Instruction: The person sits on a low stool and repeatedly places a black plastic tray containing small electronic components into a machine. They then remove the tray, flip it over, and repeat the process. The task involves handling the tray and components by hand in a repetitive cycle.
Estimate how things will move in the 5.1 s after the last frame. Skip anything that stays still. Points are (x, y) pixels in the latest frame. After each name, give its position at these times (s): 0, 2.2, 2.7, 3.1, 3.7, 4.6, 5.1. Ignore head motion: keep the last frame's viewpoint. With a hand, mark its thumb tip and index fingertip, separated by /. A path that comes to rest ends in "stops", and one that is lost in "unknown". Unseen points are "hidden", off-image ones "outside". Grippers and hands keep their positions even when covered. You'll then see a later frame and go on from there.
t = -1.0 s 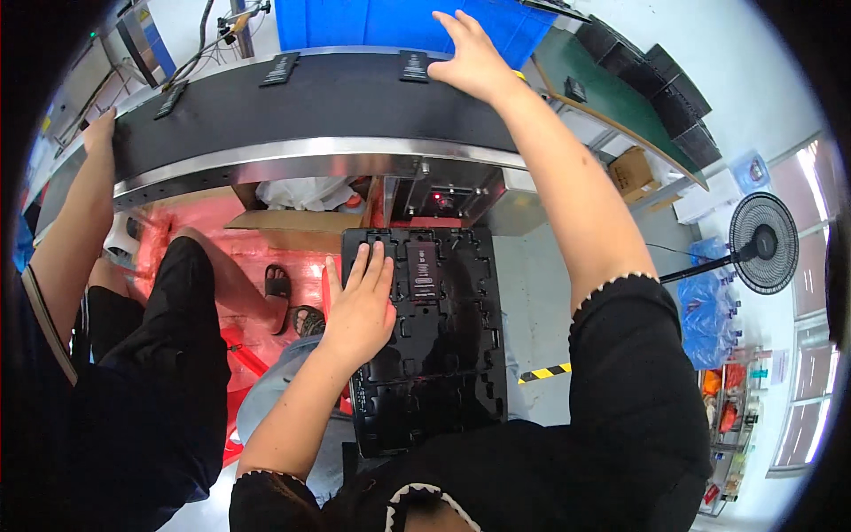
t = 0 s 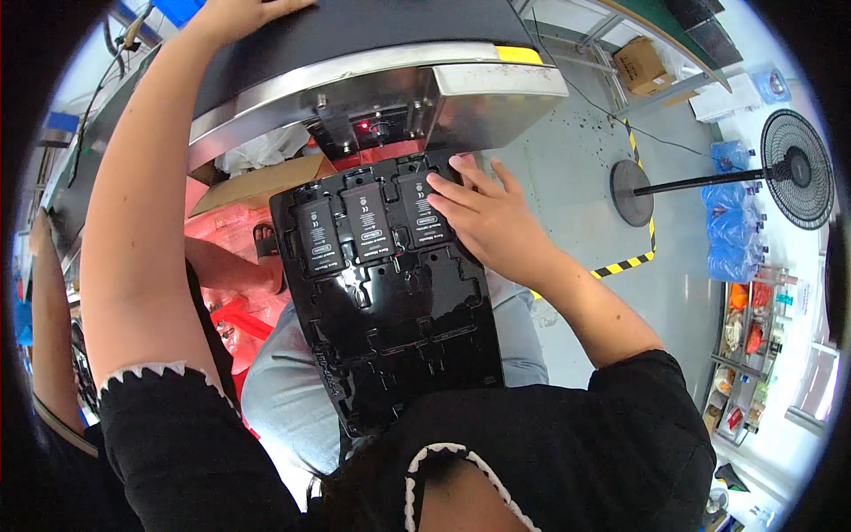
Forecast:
black phone battery: hidden (421, 304) (447, 292) stops
left hand: (301, 4)/outside (197, 93)/(181, 42) (398, 332)/(398, 281) (402, 319)/(398, 258) (414, 326)/(407, 264) (396, 329)/(381, 283) (339, 373)/(307, 343)
right hand: (453, 229)/(434, 198) (443, 334)/(405, 269) (464, 317)/(439, 273) (425, 169)/(417, 139) outside unknown

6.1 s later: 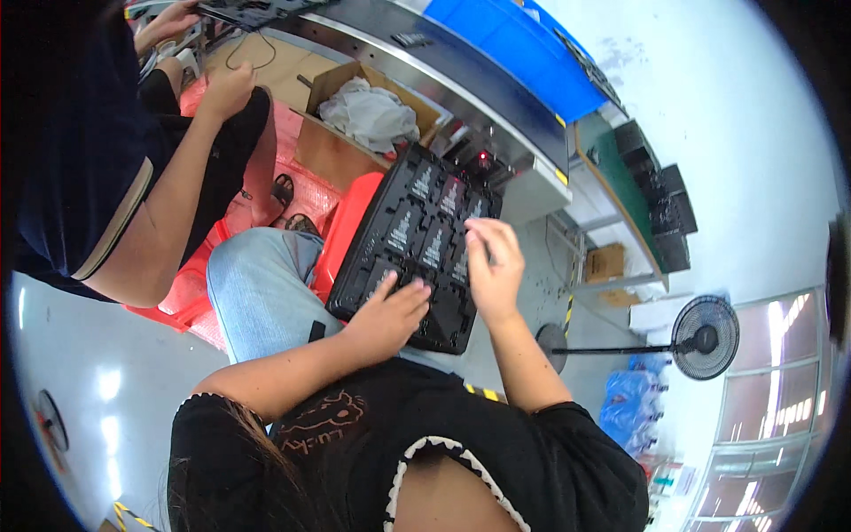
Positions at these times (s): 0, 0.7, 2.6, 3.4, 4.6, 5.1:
black phone battery: (411, 40) (475, 83) (443, 315) hidden hidden hidden
black plastic tray: (253, 11) (253, 11) (374, 229) (425, 251) (426, 236) (434, 242)
left hand: (412, 327)/(421, 305) (382, 295)/(397, 274) (275, 204)/(288, 201) (348, 236)/(349, 212) (385, 288)/(370, 243) (394, 273)/(380, 232)
right hand: (470, 233)/(469, 223) (471, 85)/(484, 70) (427, 331)/(441, 298) (451, 290)/(463, 273) (613, 163)/(620, 175) (629, 171)/(615, 171)

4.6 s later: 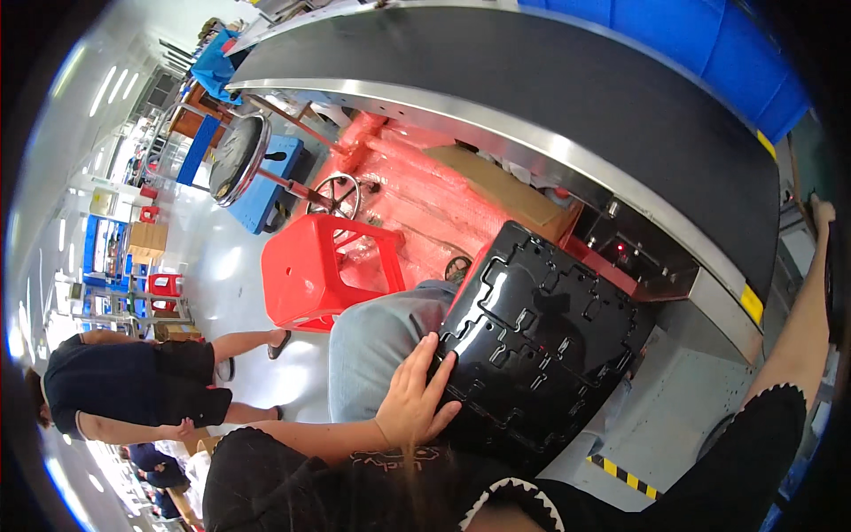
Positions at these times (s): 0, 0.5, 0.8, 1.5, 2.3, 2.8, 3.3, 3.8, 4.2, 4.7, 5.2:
black plastic tray: (539, 346) (537, 362) (529, 374) (519, 374) (519, 374) (519, 374) (519, 374) (519, 374) (520, 362) (518, 330) (425, 268)
black phone battery: hidden hidden hidden (511, 273) (536, 260) (530, 266) (524, 273) (516, 282) (512, 298) stops
black phone battery: hidden hidden hidden (588, 263) (585, 279) (560, 288) (572, 287) (556, 321) stops
black phone battery: hidden hidden (590, 332) (601, 331) (612, 330) (611, 386) (602, 337) (597, 339) (595, 351) stops
left hand: (461, 401)/(454, 351) (475, 390)/(464, 343) (479, 386)/(467, 341) (530, 309)/(536, 266) (547, 271)/(570, 236) (555, 278)/(584, 240) (571, 289)/(595, 257) (525, 315)/(540, 277) (433, 372)/(441, 340) (414, 337)/(430, 328) (368, 291)/(362, 290)

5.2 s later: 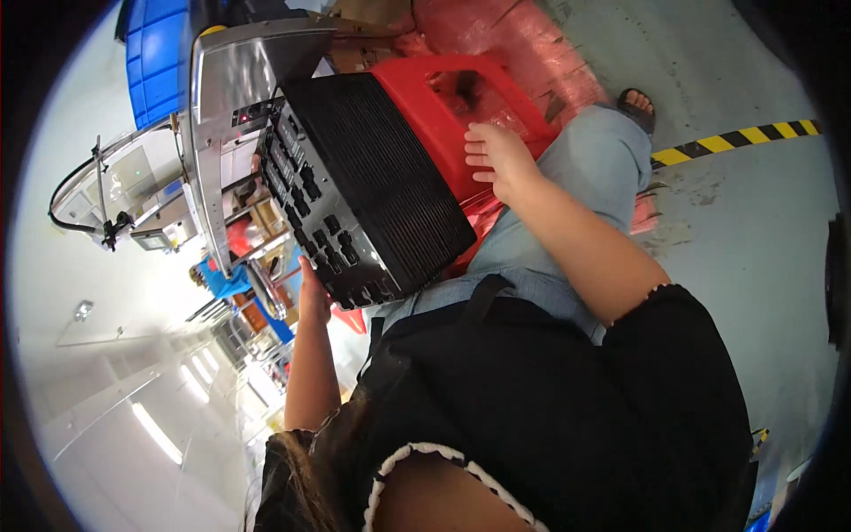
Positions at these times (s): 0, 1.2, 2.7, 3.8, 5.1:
black plastic tray: (319, 206) (301, 224) (339, 170) (433, 81) (401, 158)
left hand: (296, 253)/(322, 254) (298, 266)/(326, 264) (388, 206)/(374, 186) unknown
right hand: (466, 121)/(461, 133) (522, 107)/(505, 114) (330, 48)/(373, 26) (349, 4)/outside (341, 64)/(354, 56)

